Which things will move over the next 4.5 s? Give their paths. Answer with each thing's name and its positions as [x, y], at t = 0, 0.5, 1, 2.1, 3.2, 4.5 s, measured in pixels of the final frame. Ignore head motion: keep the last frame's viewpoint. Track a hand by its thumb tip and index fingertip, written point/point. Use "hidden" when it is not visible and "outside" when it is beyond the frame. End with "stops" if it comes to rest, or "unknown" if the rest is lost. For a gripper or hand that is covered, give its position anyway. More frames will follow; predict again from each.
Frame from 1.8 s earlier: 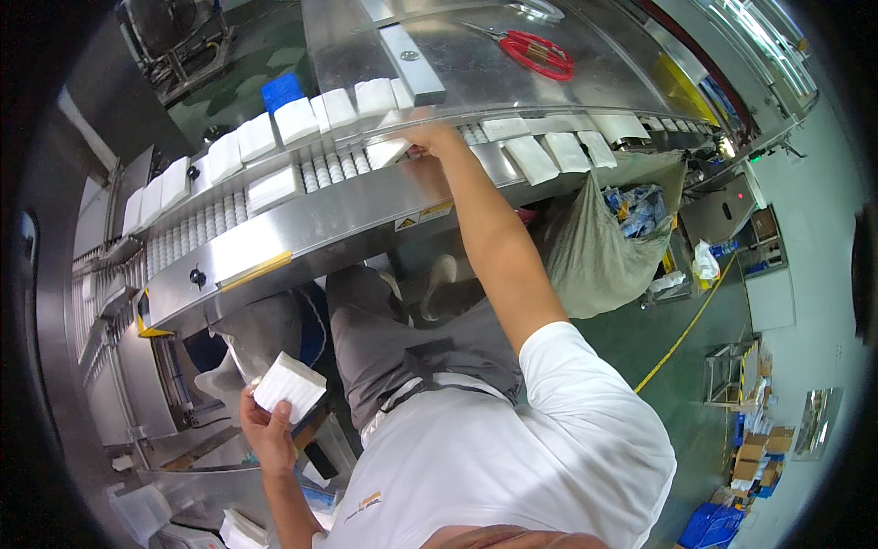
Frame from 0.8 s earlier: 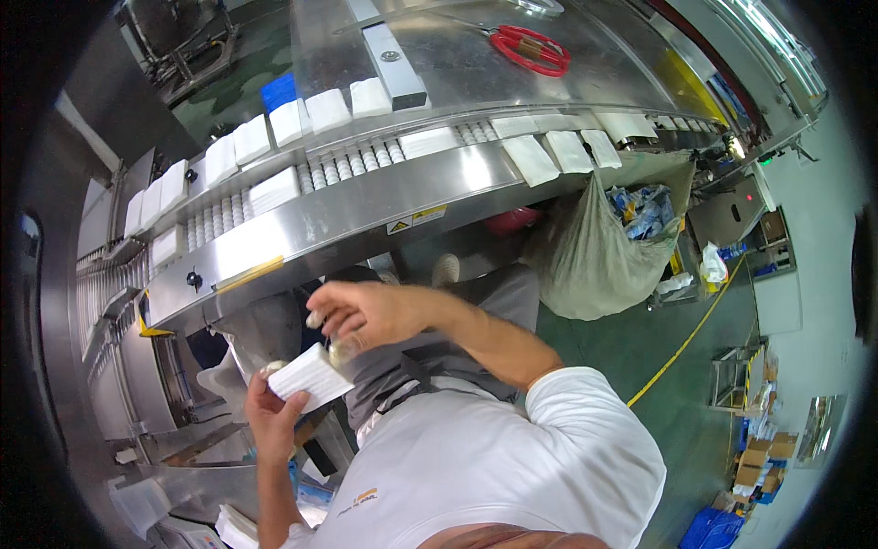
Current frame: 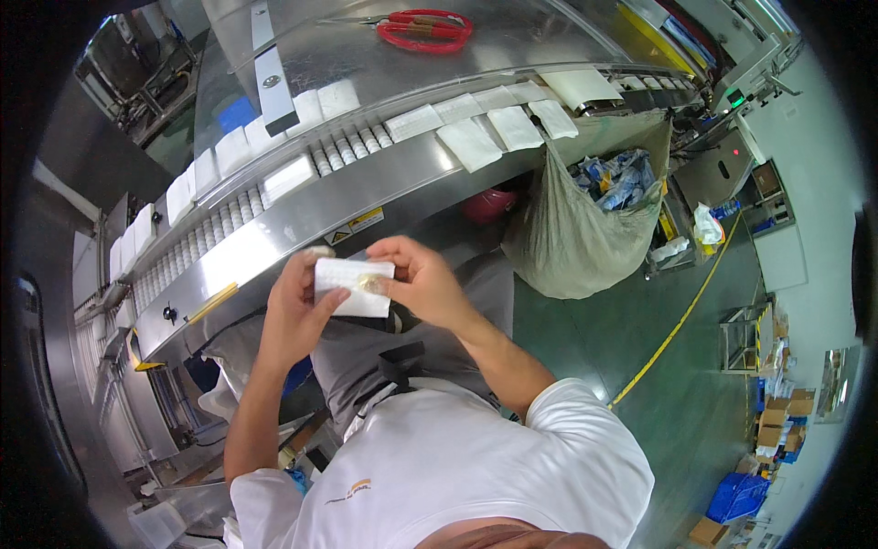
white folded tissue stack: [354, 287] [414, 158] [429, 154] [441, 151] [449, 152] [449, 152]
uneven bunch of white tissues: [237, 537] [237, 537] [237, 537] [237, 537] [237, 537] [237, 490]
left hand: [343, 293]/[329, 259] [405, 149]/[394, 130] [422, 140]/[415, 125] [457, 183]/[431, 121] [346, 278]/[312, 255] [235, 486]/[211, 491]
right hand: [374, 284]/[370, 256] [467, 179]/[470, 179] [489, 145]/[486, 168] [518, 151]/[494, 175] [399, 281]/[401, 295] [269, 492]/[258, 467]

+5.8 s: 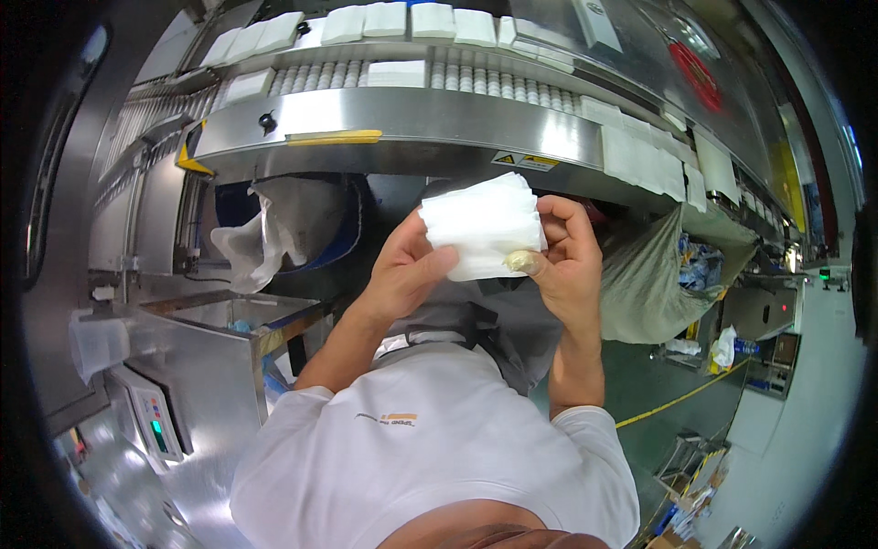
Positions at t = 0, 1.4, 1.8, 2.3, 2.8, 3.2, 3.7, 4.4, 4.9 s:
uneven bunch of white tissues: [483, 228] [581, 286] [549, 256] [537, 247] [555, 259] [548, 251] [544, 251] [540, 250] [533, 246]
left hand: [455, 257]/[462, 201] [518, 257]/[528, 247] [499, 263]/[492, 224] [509, 272]/[506, 233] [526, 281]/[529, 250] [511, 265]/[507, 225] [541, 293]/[515, 226] [521, 268]/[502, 221] [527, 263]/[502, 215]
right hand: [519, 258]/[535, 205] [554, 315]/[577, 306] [525, 299]/[550, 272] [515, 309]/[554, 258] [553, 289]/[566, 258] [572, 276]/[565, 250] [557, 278]/[558, 260] [544, 283]/[555, 263] [561, 280]/[558, 259]

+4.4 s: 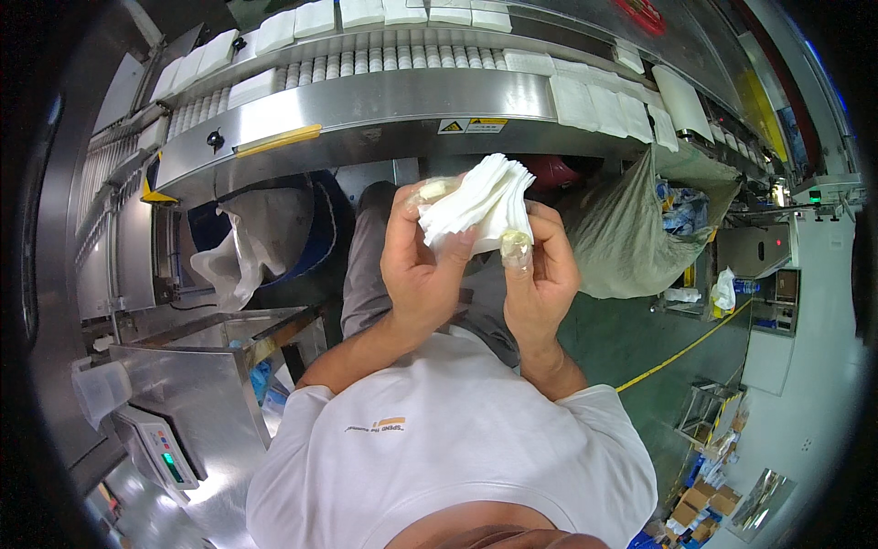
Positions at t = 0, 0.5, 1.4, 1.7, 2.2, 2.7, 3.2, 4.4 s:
uneven bunch of white tissues: [477, 205] [474, 203] [396, 197] [335, 209] [249, 353] [310, 369] [212, 255] hidden
thin white tissue stack: hidden hidden [554, 227] [457, 230] [187, 248] [208, 375] stops
left hand: [474, 231]/[447, 187] [481, 225]/[447, 182] [395, 200]/[385, 169] [345, 231]/[302, 211] [276, 349]/[232, 370] [337, 378]/[304, 385] [221, 257]/[211, 276] [259, 264]/[247, 256]
right hand: [504, 244]/[513, 222] [522, 238]/[517, 218] [603, 218]/[570, 189] [484, 206]/[461, 198] [196, 261]/[176, 253] [230, 315]/[204, 342] [421, 240]/[413, 240] [439, 268]/[431, 262]

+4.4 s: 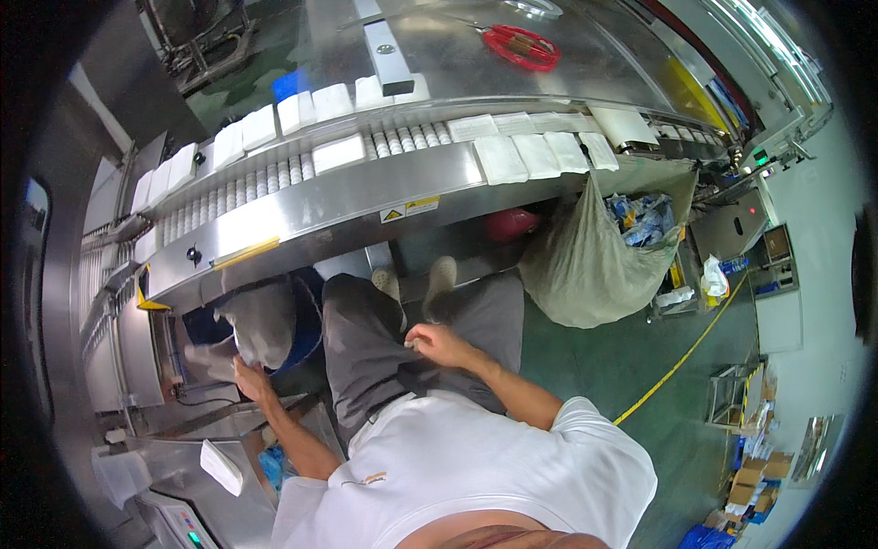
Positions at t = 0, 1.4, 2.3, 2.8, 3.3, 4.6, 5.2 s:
white folded tissue stack: outside outside hidden hidden hidden [261, 458] [303, 421]
left hand: [255, 362]/[242, 356] [242, 512]/[232, 509] outside [231, 490]/[217, 492] [244, 489]/[231, 489] [305, 419]/[274, 410] [350, 412]/[340, 379]
right hand: [417, 342]/[409, 338] [232, 405]/[233, 402] [231, 461]/[220, 446] [211, 456]/[204, 441] [239, 481]/[217, 451] [311, 424]/[274, 399] [345, 396]/[322, 374]

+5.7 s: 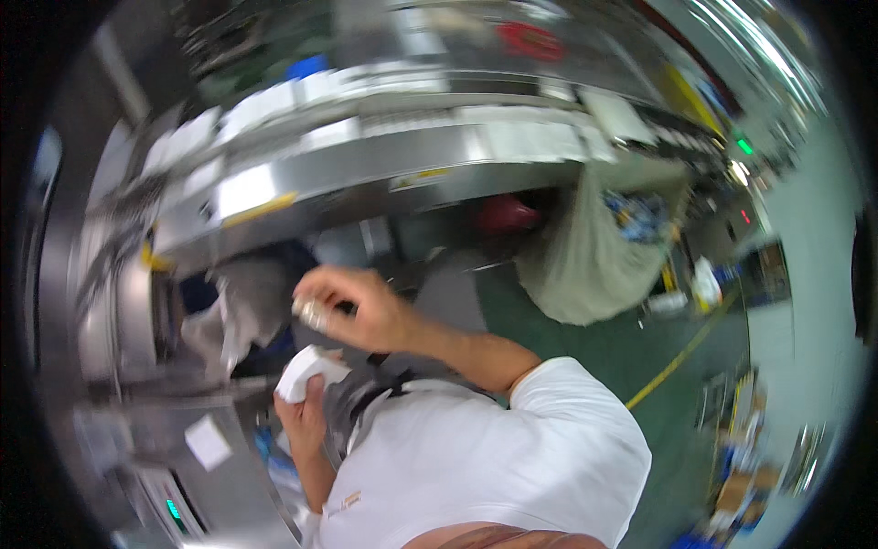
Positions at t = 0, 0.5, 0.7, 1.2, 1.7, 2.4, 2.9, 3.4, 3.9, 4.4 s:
thin white tissue stack: [207, 442] [207, 442] [207, 442] [224, 401] [200, 426] [218, 432] [221, 430] [189, 457] [216, 482] [216, 482]
white folded tissue stack: [310, 373] [258, 497] [223, 488] [231, 456] [246, 454] [262, 450] [262, 451] [226, 466] [221, 510] [324, 363]
left hand: [317, 373]/[318, 357] [263, 494]/[245, 471] [222, 488]/[206, 472] [228, 455]/[228, 437] [251, 451]/[236, 435] [264, 453]/[249, 429] [266, 452]/[246, 431] [219, 470]/[213, 456] [222, 506]/[217, 516] [326, 364]/[317, 325]
right hand: [315, 319]/[304, 295] [228, 376]/[218, 369] [218, 386]/[211, 372] [254, 383]/[247, 369] [239, 401]/[208, 403] [244, 416]/[218, 426] [245, 422]/[223, 428] [195, 450]/[193, 447] [203, 448]/[193, 444] [336, 339]/[315, 321]

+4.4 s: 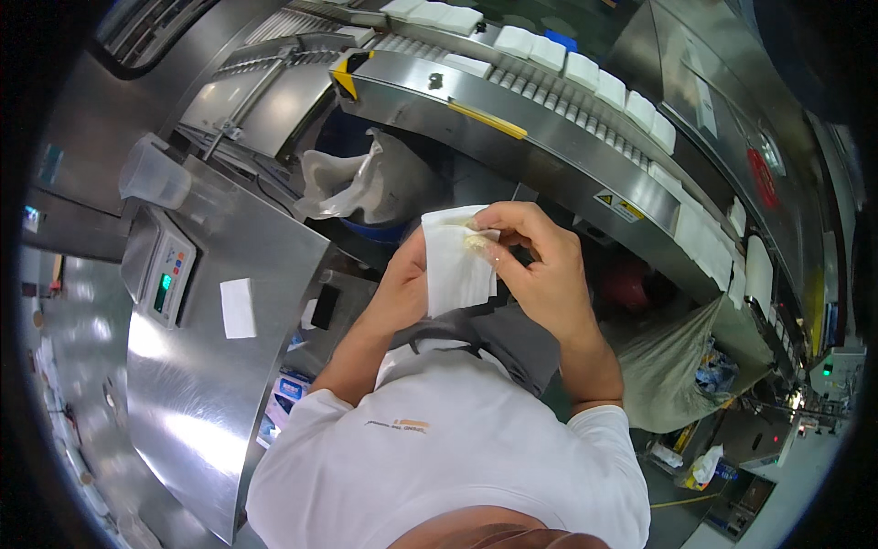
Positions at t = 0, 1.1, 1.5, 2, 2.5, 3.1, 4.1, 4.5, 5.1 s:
white folded tissue stack: [458, 261] [480, 267] [485, 270] [483, 264] [476, 246] [499, 278] [168, 236] [124, 250] [132, 269]
left hand: [457, 263]/[468, 227] [474, 271]/[495, 239] [476, 266]/[494, 240] [464, 277]/[471, 253] [463, 256]/[457, 225] [472, 274]/[452, 234] [152, 248]/[155, 241] [128, 274]/[118, 265] [121, 269]/[122, 279]
right hand: [489, 247]/[487, 220] [534, 248]/[569, 201] [508, 253]/[518, 206] [496, 259]/[496, 228] [497, 249]/[510, 226] [521, 292]/[523, 315] [431, 272]/[422, 258] [437, 269]/[432, 259] [440, 270]/[435, 261]

